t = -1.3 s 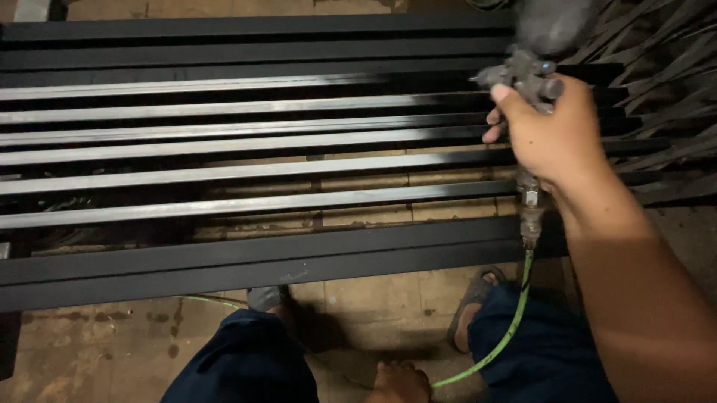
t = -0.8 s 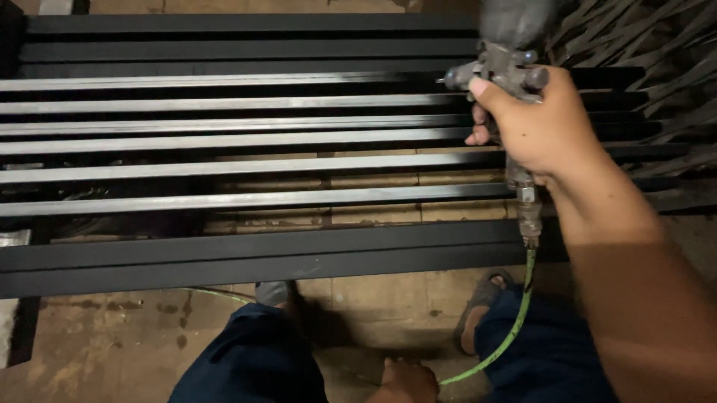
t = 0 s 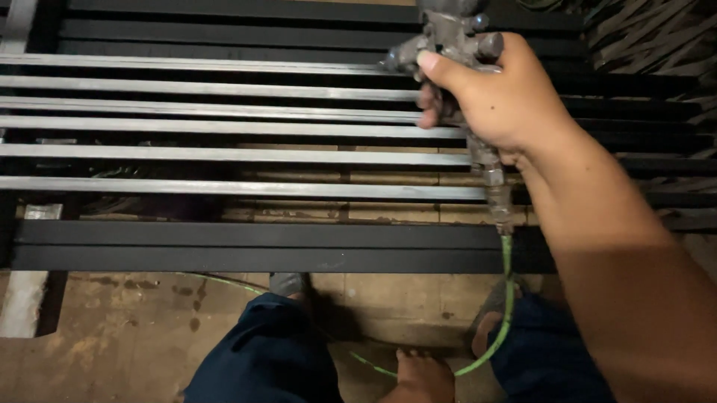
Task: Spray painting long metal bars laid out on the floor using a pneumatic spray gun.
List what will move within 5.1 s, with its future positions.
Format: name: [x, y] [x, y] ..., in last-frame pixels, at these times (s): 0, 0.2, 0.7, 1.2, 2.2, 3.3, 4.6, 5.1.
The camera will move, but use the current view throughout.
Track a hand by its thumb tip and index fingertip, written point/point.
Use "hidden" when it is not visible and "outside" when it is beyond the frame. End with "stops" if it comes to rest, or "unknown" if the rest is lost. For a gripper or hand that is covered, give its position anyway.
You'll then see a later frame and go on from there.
gray pneumatic spray gun: [455, 47] [443, 50] [489, 64] [555, 73] [421, 38] [519, 80] [419, 60] [381, 52]
green air hose: [484, 358] [482, 359] [494, 363] [508, 364] [471, 352] [500, 363] [471, 357] [466, 354]
left hand: [453, 377]/[435, 370] [453, 381]/[435, 373] [452, 385]/[433, 377] [451, 391]/[431, 382] [451, 386]/[435, 367] [455, 396]/[434, 372] [442, 378]/[420, 370] [445, 370]/[421, 357]
right hand: [425, 54]/[423, 71] [413, 57]/[419, 77] [463, 72]/[466, 91] [522, 78]/[512, 91] [389, 49]/[394, 63] [490, 84]/[491, 105] [388, 70]/[400, 94] [354, 64]/[364, 80]

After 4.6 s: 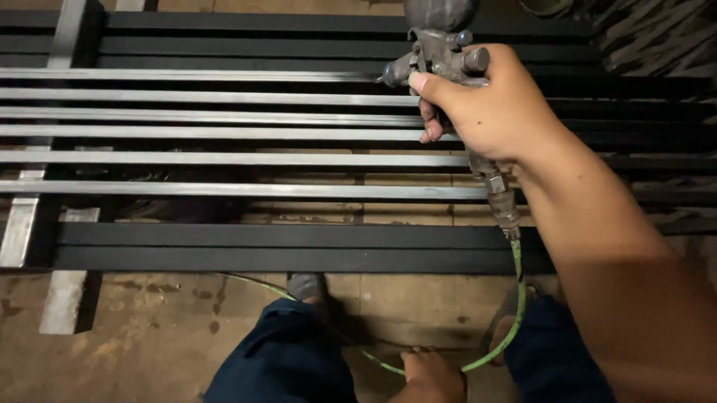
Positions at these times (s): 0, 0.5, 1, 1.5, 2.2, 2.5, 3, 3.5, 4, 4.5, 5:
gray pneumatic spray gun: [445, 63] [408, 56] [453, 68] [516, 79] [551, 61] [493, 47] [418, 39] [378, 38] [395, 51] [476, 65] [529, 79]
green air hose: [491, 356] [485, 353] [499, 355] [517, 359] [518, 348] [503, 344] [478, 339] [469, 339] [481, 341] [500, 346] [512, 353]
left hand: [462, 376]/[439, 370] [465, 369]/[440, 357] [466, 372]/[445, 369] [468, 379]/[442, 364] [461, 372]/[440, 356] [464, 361]/[436, 347] [450, 365]/[432, 356] [446, 359]/[429, 351] [451, 364]/[432, 354] [453, 369]/[430, 355] [453, 373]/[429, 361]
right hand: [414, 73]/[426, 95] [382, 68]/[391, 82] [425, 76]/[436, 100] [487, 85]/[494, 111] [517, 68]/[516, 82] [462, 55]/[471, 76] [392, 50]/[403, 60] [352, 46]/[362, 47] [370, 62]/[385, 84] [450, 73]/[454, 89] [495, 81]/[499, 95]

